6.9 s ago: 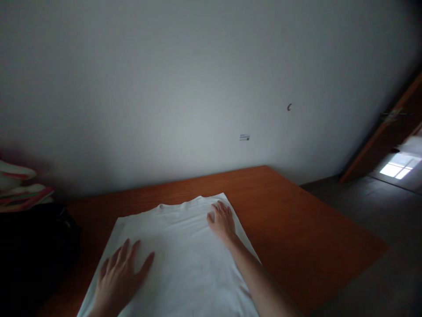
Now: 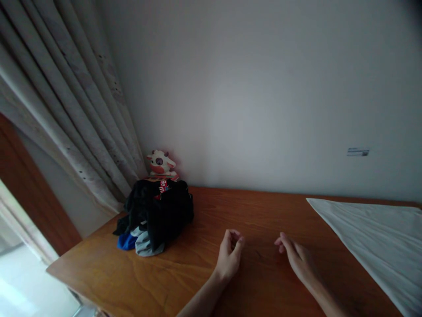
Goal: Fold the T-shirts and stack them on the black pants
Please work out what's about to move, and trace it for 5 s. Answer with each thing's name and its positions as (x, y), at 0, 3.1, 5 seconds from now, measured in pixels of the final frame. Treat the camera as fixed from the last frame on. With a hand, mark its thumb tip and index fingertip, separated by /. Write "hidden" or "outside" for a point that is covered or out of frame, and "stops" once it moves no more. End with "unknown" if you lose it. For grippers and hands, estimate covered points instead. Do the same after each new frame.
black T-shirt with red logo and white trim: (162, 195) (247, 228) (252, 231)
left hand: (242, 238)/(240, 239) (250, 250)/(252, 232) (230, 221)/(232, 226)
right hand: (281, 236)/(276, 247) (277, 233)/(275, 233) (275, 236)/(277, 229)

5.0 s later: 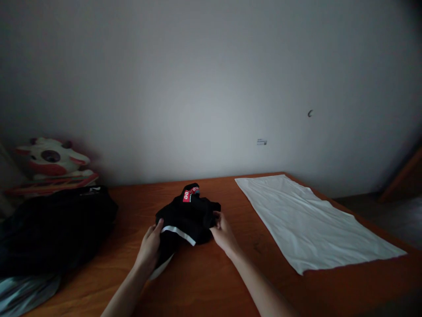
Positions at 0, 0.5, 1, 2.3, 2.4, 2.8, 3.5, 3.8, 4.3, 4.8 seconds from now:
black T-shirt with red logo and white trim: (187, 222) (198, 238) (200, 256) (200, 247) (200, 247) (199, 246) (199, 218) (197, 216) (196, 211) (194, 218)
left hand: (165, 219)/(169, 223) (166, 223)/(174, 239) (186, 234)/(186, 232) (184, 230)/(185, 232) (182, 231)/(186, 229) (185, 233)/(186, 228) (158, 216)/(154, 208) (188, 237)/(173, 209) (172, 228)/(169, 221) (167, 226)/(162, 215)
right hand: (207, 219)/(210, 212) (207, 222)/(208, 226) unknown

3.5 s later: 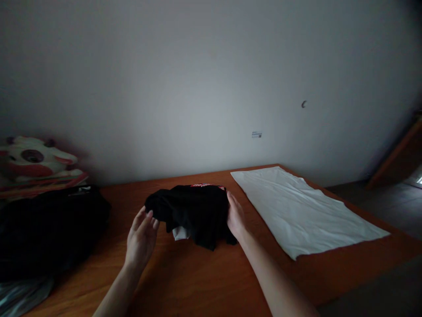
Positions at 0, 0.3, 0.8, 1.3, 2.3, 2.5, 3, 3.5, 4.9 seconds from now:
black T-shirt with red logo and white trim: (194, 213) (193, 211) (192, 206) (189, 213) (185, 214) (185, 215) (184, 216) (184, 216) (196, 239)
left hand: (153, 213)/(148, 205) (185, 232)/(168, 205) (167, 224)/(164, 218) (163, 223)/(156, 212) (158, 223)/(154, 225) (170, 229)/(165, 223) (155, 221)/(158, 222) (153, 217)/(156, 217) (146, 238)/(145, 244)
right hand: (227, 194)/(222, 190) (199, 240)/(206, 202) (217, 209)/(214, 200) (227, 196)/(226, 195) (228, 196)/(224, 197) (209, 223)/(216, 195) (227, 198)/(226, 198) (213, 216)/(214, 208) (247, 229)/(249, 230)

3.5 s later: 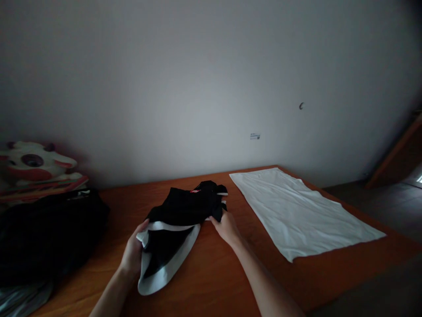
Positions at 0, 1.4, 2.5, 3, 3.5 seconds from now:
black T-shirt with red logo and white trim: (181, 220) (193, 243) (190, 251) (192, 245) (191, 248)
left hand: (150, 222)/(153, 222) (143, 243)/(142, 249) (177, 215)/(175, 219) (140, 204)/(138, 203) (163, 212)/(164, 206)
right hand: (210, 219)/(211, 212) (243, 232)/(246, 234) (218, 199)/(215, 198) (234, 195)/(226, 191) (219, 206)/(219, 203)

